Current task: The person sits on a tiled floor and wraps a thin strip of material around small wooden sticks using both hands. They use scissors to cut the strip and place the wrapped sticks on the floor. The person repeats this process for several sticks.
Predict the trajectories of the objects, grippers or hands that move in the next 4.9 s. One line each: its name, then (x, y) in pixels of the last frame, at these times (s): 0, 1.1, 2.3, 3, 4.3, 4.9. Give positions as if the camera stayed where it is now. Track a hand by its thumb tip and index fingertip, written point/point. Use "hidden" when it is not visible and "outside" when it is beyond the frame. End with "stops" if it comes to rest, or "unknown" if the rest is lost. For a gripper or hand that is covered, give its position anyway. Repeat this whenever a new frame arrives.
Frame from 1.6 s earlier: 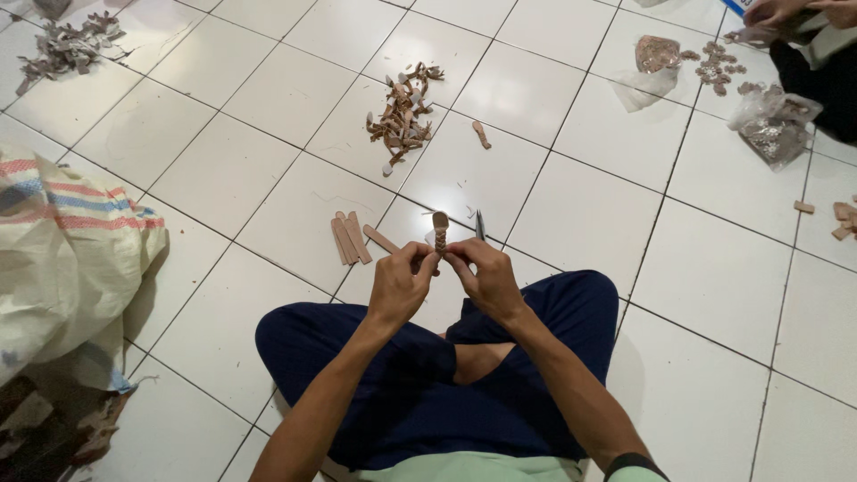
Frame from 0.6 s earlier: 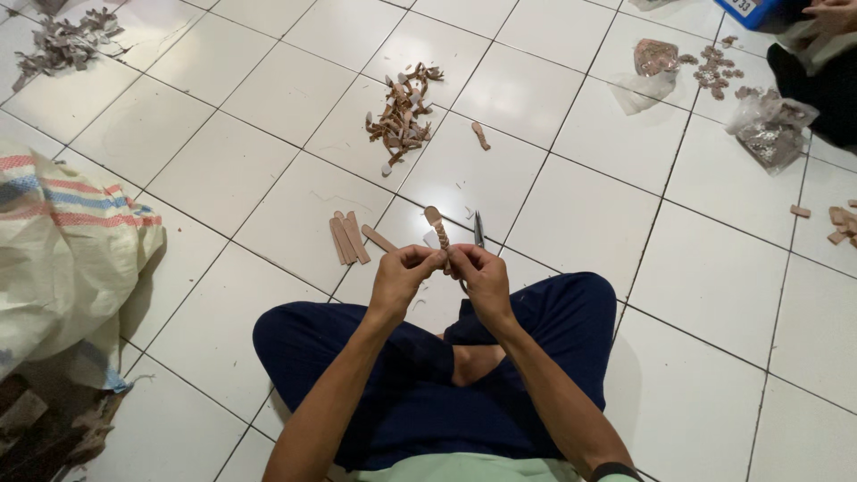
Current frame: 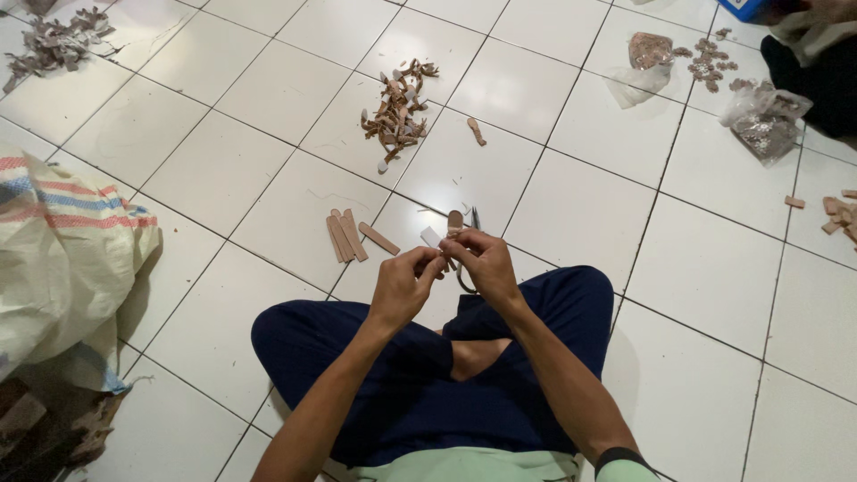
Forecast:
braided tan leather strip: (454, 233) (442, 233) (436, 234) (435, 229) (429, 235) (435, 245)
left hand: (444, 259)/(445, 257) (434, 255)/(431, 246) (434, 255)/(430, 252) (434, 252)/(437, 255) (439, 257)/(439, 254) (446, 274)/(420, 290)

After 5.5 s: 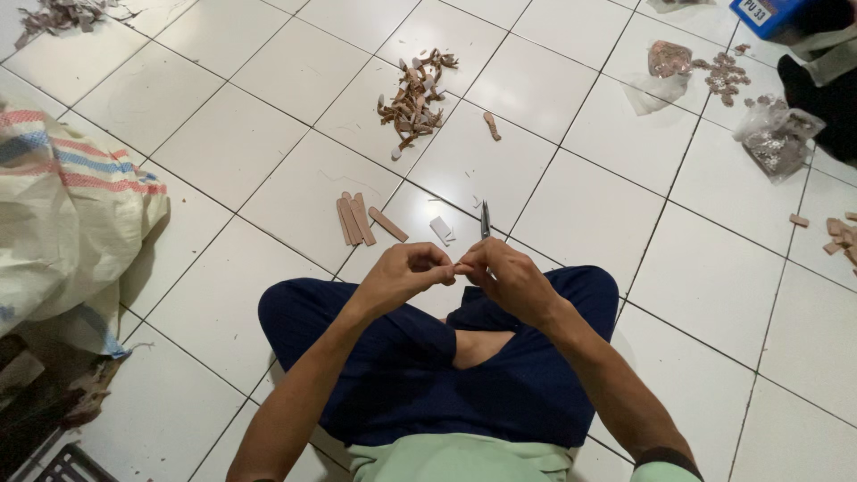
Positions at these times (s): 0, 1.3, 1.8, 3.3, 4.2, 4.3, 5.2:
braided tan leather strip: (453, 269) (382, 157) outside hidden hidden hidden hidden
left hand: (451, 271)/(449, 273) (388, 144)/(390, 144) outside unknown
right hand: (460, 271)/(472, 264) (357, 167)/(354, 155) outside unknown

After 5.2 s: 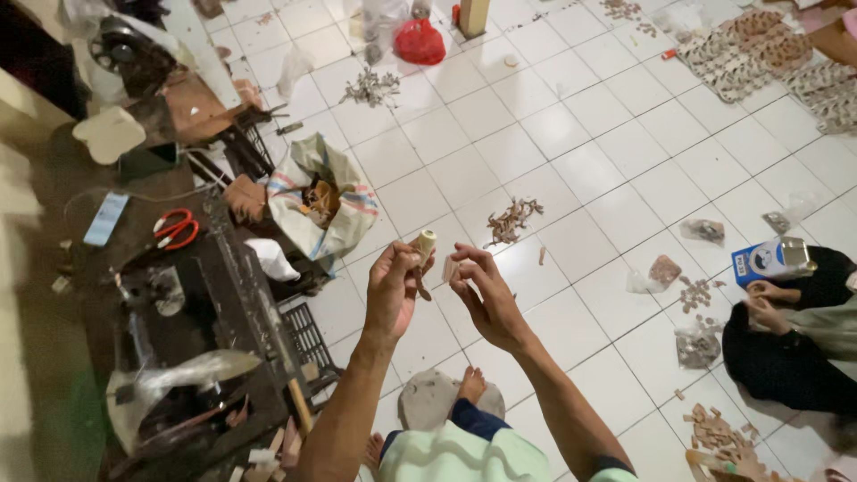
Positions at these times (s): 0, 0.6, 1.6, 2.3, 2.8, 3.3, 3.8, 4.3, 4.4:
braided tan leather strip: (420, 281) (452, 216) (419, 173) (444, 197) (445, 161) (477, 214) (462, 236) (461, 278) (463, 284)
cream thread spool: (423, 246) (453, 190) (407, 140) (486, 139) (480, 161) (499, 214) (482, 238) (483, 292) (485, 301)
left hand: (413, 255)/(414, 256) (441, 203)/(443, 207) (406, 149)/(408, 156) (453, 176)/(456, 178) (453, 158)/(451, 159) (481, 205)/(481, 209) (463, 230)/(464, 230) (462, 269)/(464, 272) (464, 275)/(465, 277)
right hand: (450, 282)/(452, 278) (463, 219)/(468, 209) (486, 177)/(487, 194) (476, 144)/(469, 142) (468, 173)/(467, 165) (487, 212)/(483, 208) (468, 235)/(467, 232) (469, 283)/(471, 279) (472, 291)/(474, 287)

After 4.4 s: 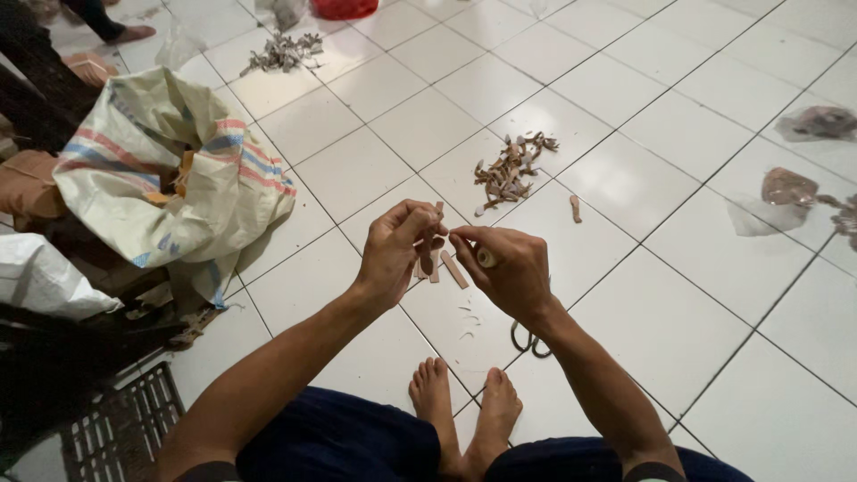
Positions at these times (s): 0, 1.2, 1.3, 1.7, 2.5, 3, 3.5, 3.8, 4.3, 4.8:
braided tan leather strip: (431, 238) (445, 220) (458, 231) (462, 230) (501, 290) (476, 284) (488, 406) (486, 281) (482, 272) (485, 294)
cream thread spool: (486, 257) (551, 269) (528, 241) (523, 270) (538, 261) (520, 324) (515, 293) (519, 299) (494, 298) (484, 301)
left hand: (429, 215)/(434, 221) (442, 209)/(446, 212) (456, 219)/(460, 222) (461, 220)/(464, 224) (504, 291)/(507, 284) (484, 283)/(485, 277) (490, 399)/(515, 375) (489, 281)/(471, 238) (486, 274)/(473, 236) (497, 317)/(508, 263)
right hand: (451, 241)/(455, 234) (517, 257)/(513, 222) (498, 231)/(515, 190) (491, 253)/(493, 251) (504, 259)/(509, 254) (492, 307)/(496, 308) (486, 286)/(500, 299) (515, 300)/(518, 291) (492, 311)/(497, 284) (492, 312)/(500, 293)

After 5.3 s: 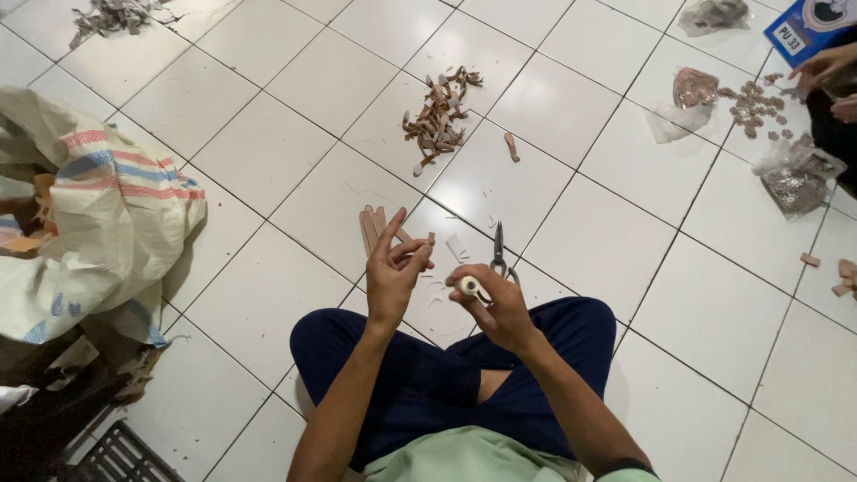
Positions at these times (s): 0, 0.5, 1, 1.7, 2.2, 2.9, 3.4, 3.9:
braided tan leather strip: (422, 248) (420, 241) (435, 253) (438, 250) (439, 260) (440, 244) stops
cream thread spool: (471, 287) (511, 275) (470, 268) (490, 261) (463, 280) (475, 307) hidden hidden
slit tan leather strip: (404, 237) (404, 237) (404, 237) (404, 237) (404, 237) (406, 241) (433, 261) (433, 292)
left hand: (428, 249)/(402, 213) (429, 243)/(416, 235) (440, 263)/(425, 246) (437, 263)/(440, 254) (404, 285)/(407, 282) (401, 220)/(387, 203) (435, 255)/(421, 231) (432, 279)/(428, 260)
right hand: (453, 292)/(452, 270) (498, 274)/(480, 251) (453, 265)/(448, 261) (466, 253)/(460, 253) (444, 267)/(443, 264) (447, 290)/(452, 301) (459, 272)/(456, 272) (442, 270)/(441, 273)

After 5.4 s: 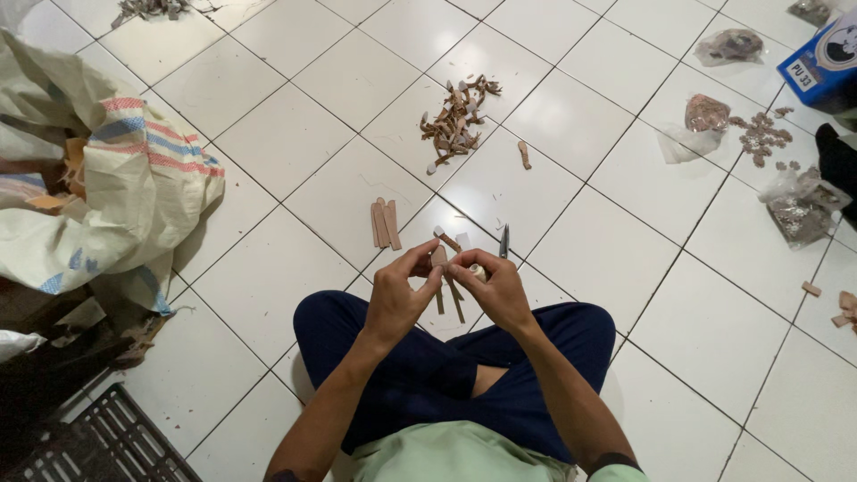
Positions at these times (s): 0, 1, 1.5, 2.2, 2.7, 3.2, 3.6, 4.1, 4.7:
left hand: (440, 270)/(436, 241) (439, 272)/(431, 243) (443, 268)/(431, 242) (439, 268)/(441, 266) (441, 268)/(447, 267) (438, 266)/(450, 268) (440, 265)/(441, 262) stops

